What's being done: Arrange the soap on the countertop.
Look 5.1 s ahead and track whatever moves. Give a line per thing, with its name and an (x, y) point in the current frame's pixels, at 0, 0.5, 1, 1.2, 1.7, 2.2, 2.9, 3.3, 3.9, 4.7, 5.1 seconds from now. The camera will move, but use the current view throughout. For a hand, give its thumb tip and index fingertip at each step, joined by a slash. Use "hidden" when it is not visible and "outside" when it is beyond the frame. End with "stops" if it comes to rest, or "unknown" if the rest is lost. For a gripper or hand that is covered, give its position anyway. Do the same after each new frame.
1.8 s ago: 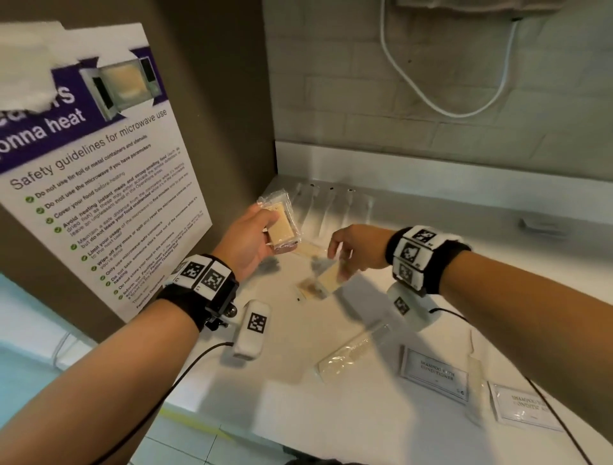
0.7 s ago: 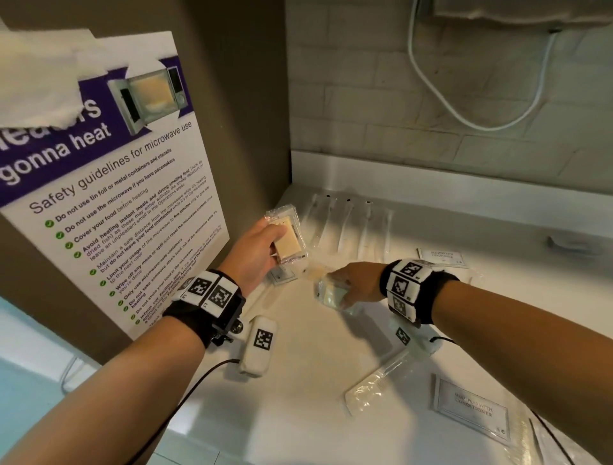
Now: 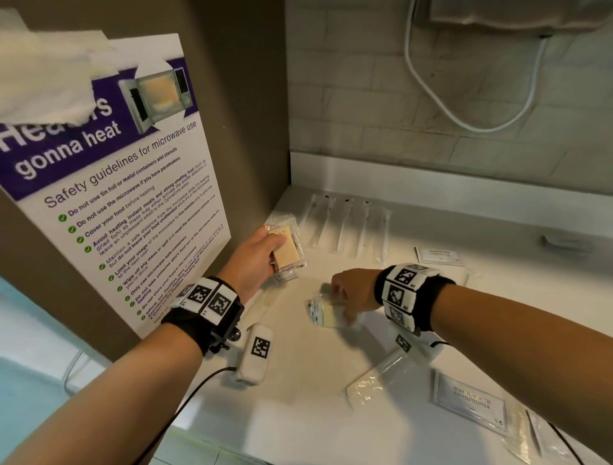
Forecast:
stack of wrapped soap bars: (285, 247) (293, 257) (305, 257) (302, 260) (335, 298) (352, 293) (338, 304) (336, 302) (339, 302) (374, 289) (514, 271)
wrapped soap bar: (330, 311) (337, 306) (341, 313) (352, 302) (350, 288) hidden hidden hidden hidden hidden hidden
wrapped soap bar: (327, 314) (334, 309) (337, 316) (347, 306) (348, 290) hidden hidden hidden hidden hidden hidden
wrapped soap bar: (329, 309) (336, 307) (339, 315) (349, 305) (349, 289) hidden hidden hidden hidden hidden hidden
left hand: (283, 237)/(287, 234) (292, 245)/(295, 239) (300, 245)/(306, 242) (302, 252)/(309, 242) (362, 263)/(363, 271) (353, 304)/(351, 271) (340, 327)/(332, 295) (331, 320)/(325, 303) (333, 317)/(330, 298) (355, 300)/(356, 279) (485, 284)/(474, 269)
right hand: (345, 322)/(338, 301) (353, 312)/(341, 291) (352, 319)/(356, 310) (361, 307)/(353, 299) (358, 298)/(360, 265) (359, 321)/(341, 261) (349, 319)/(343, 306) (341, 319)/(345, 305) (342, 314)/(346, 305) (375, 304)/(380, 282) (513, 288)/(511, 272)

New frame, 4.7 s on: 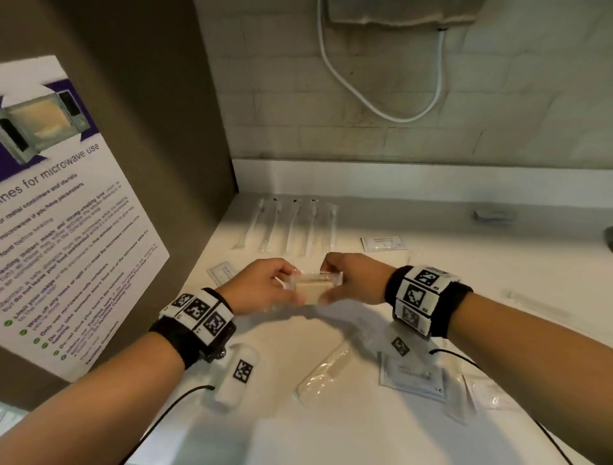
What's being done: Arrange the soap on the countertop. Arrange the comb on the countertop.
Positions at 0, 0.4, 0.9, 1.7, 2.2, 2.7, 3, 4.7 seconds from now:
stack of wrapped soap bars: (313, 287) (425, 252) (510, 238) (506, 246) (511, 243) (512, 237) stops
comb in clear wrapper: (326, 370) (326, 370) (326, 370) (326, 370) (326, 370) (326, 370) (326, 370) (316, 305)
comb in clear wrapper: (457, 391) (457, 391) (457, 391) (457, 391) (457, 391) (457, 391) (462, 367) (318, 319)
comb in clear wrapper: (541, 309) (541, 309) (541, 309) (541, 309) (541, 309) (541, 309) (538, 328) (412, 285)
left hand: (300, 300)/(301, 279) (417, 265)/(409, 252) (514, 244)/(501, 245) (515, 237)/(497, 239) (513, 232)/(489, 228) (475, 362)/(427, 348) (455, 359)/(454, 354) (307, 345)/(300, 320)
right hand: (319, 300)/(323, 278) (441, 265)/(439, 251) (524, 239)/(540, 233) (517, 235)/(536, 244) (529, 232)/(540, 228) (531, 314)/(546, 314) (525, 322)/(550, 324) (408, 281)/(415, 272)

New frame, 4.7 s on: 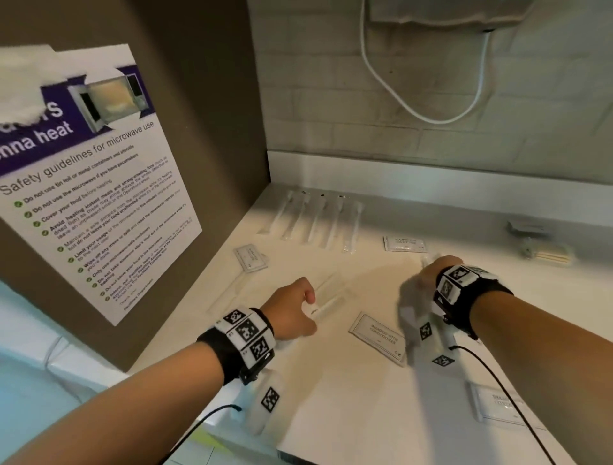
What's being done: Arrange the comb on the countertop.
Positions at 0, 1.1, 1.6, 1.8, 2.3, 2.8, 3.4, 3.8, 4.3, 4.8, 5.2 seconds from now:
comb in clear wrapper: (328, 292) (224, 269) (260, 299) (272, 287) (349, 228) (378, 208) (417, 201) (405, 196) (403, 194) hidden hidden
comb in clear wrapper: (328, 305) (234, 272) (270, 299) (283, 288) (363, 237) (387, 221) (418, 212) (407, 211) (418, 221) (441, 198) (452, 207)
comb in clear wrapper: (428, 288) (291, 269) (330, 275) (341, 275) (395, 250) (406, 247) (454, 237) (433, 217) (433, 225) (455, 235) hidden
comb in clear wrapper: (426, 267) (292, 264) (330, 269) (340, 269) (392, 247) (401, 246) (445, 237) (418, 230) (423, 227) hidden hidden
comb in clear wrapper: (228, 292) (220, 282) (265, 303) (279, 291) (355, 234) (373, 223) (401, 217) (392, 219) (393, 227) (415, 219) (433, 233)
left hand: (314, 328)/(310, 304) (237, 304)/(222, 284) (276, 319)/(266, 319) (291, 308)/(283, 301) (362, 247)/(358, 246) (377, 224)/(375, 228) (405, 229)/(399, 230) (396, 224)/(382, 225) (399, 221)/(374, 225) (414, 220)/(419, 222) (427, 225)/(423, 225)
right hand: (424, 283)/(432, 275) (279, 263)/(288, 260) (319, 273)/(326, 269) (332, 269)/(344, 266) (388, 257)/(400, 251) (406, 255)/(411, 256) (435, 238)/(442, 224) (416, 222)/(417, 221) (406, 216)/(415, 220) (442, 224)/(455, 215) (433, 228)/(440, 218)

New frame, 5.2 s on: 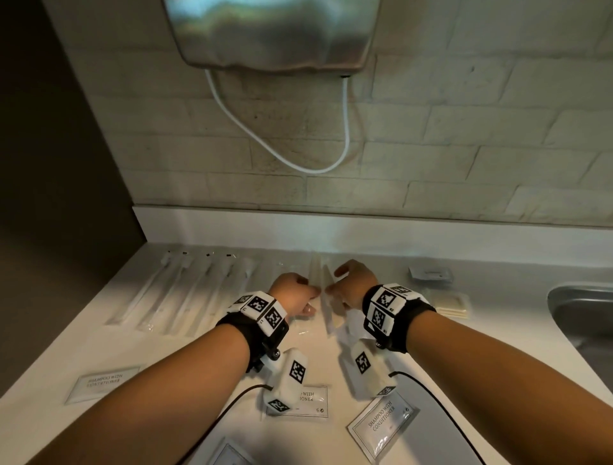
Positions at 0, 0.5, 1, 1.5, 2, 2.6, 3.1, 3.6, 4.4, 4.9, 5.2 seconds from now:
comb in clear wrapper: (318, 288) (317, 292) (285, 293) stops
comb in clear wrapper: (327, 297) (321, 292) (314, 293) (309, 292) stops
left hand: (318, 290)/(315, 288) (321, 304)/(311, 297) (289, 293)/(286, 300) (266, 327)/(272, 323) (264, 320)/(270, 314) (258, 321)/(260, 322) (256, 321)/(260, 321) (257, 320)/(262, 317) (257, 319)/(262, 316) (318, 335)/(316, 320) (303, 329)/(305, 319)
right hand: (326, 291)/(335, 276) (330, 303)/(333, 297) (315, 307)/(311, 287) (285, 342)/(285, 337) (282, 333)/(282, 324) (284, 336)/(282, 325) (283, 331)/(284, 321) (287, 336)/(287, 322) (288, 333)/(280, 309) (346, 342)/(331, 341) (331, 334)/(329, 322)

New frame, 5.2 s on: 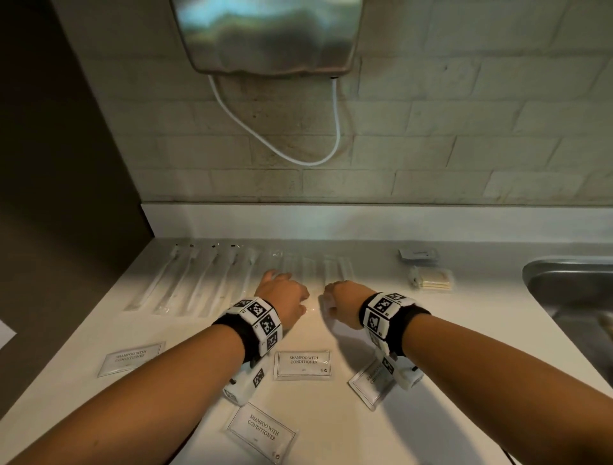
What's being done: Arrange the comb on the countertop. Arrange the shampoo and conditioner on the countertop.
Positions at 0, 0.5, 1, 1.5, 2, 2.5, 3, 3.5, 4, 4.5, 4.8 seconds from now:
shampoo and conditioner sachet: (261, 431) (261, 431) (261, 431) (261, 431) (261, 431) (261, 431) (261, 431) (261, 431) (265, 435) (256, 412) (283, 453)
shampoo and conditioner sachet: (303, 364) (303, 364) (303, 364) (303, 364) (303, 364) (303, 364) (303, 364) (303, 364) (297, 356) (297, 369) (288, 434)
left hand: (305, 305)/(306, 297) (303, 301)/(306, 290) (334, 309)/(330, 302) (337, 307)/(333, 295) (336, 305)/(331, 295) (291, 305)/(288, 295) (288, 306)/(288, 294) (286, 304)/(287, 296) (270, 420)/(267, 395) (249, 417)/(246, 418) (281, 428)/(295, 443)
right hand: (331, 308)/(329, 299) (324, 306)/(322, 299) (365, 308)/(353, 298) (357, 309)/(352, 306) (358, 308)/(349, 303) (306, 304)/(305, 294) (311, 306)/(310, 306) (314, 307)/(309, 303) (312, 367)/(311, 368) (311, 388)/(304, 377) outside/(295, 432)

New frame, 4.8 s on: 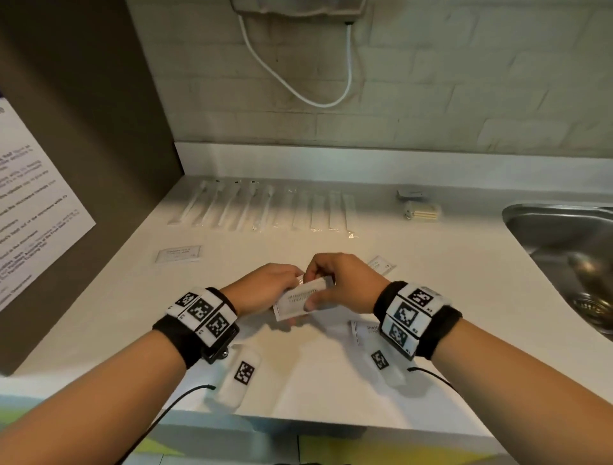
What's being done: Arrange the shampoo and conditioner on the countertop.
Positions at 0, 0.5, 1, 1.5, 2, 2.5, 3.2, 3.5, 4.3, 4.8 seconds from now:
shampoo and conditioner sachet: (299, 301) (311, 294) (291, 283) (219, 258) (135, 233) (152, 214) (209, 244) (263, 279) (309, 288) (310, 285)
shampoo and conditioner sachet: (369, 333) (378, 338) (377, 280) (264, 276) (170, 263) (186, 266) (215, 275) (264, 280) (308, 287) (309, 284)
shampoo and conditioner sachet: (302, 297) (309, 292) (289, 282) (221, 261) (144, 239) (166, 219) (219, 248) (270, 283) (311, 291) (312, 287)
shampoo and conditioner sachet: (178, 254) (178, 254) (178, 254) (178, 254) (170, 269) (185, 269) (215, 276) (264, 280) (308, 287) (309, 284)
shampoo and conditioner sachet: (379, 266) (379, 266) (361, 277) (262, 278) (169, 264) (183, 266) (212, 274) (262, 279) (308, 286) (309, 283)
left hand: (299, 281)/(308, 292) (312, 292)/(319, 295) (293, 279)/(299, 282) (216, 252)/(226, 253) (128, 225)/(139, 224) (143, 210)/(155, 209) (204, 240)/(213, 241) (271, 251)/(269, 264) (295, 293)/(308, 274) (301, 286)/(305, 276)
right hand: (308, 307)/(309, 284) (378, 355)/(373, 316) (381, 297)/(363, 262) (269, 289)/(266, 271) (184, 263)/(178, 253) (187, 278)/(187, 259) (218, 291)/(228, 268) (269, 290)/(278, 268) (316, 296)/(317, 282) (324, 287)/(321, 277)

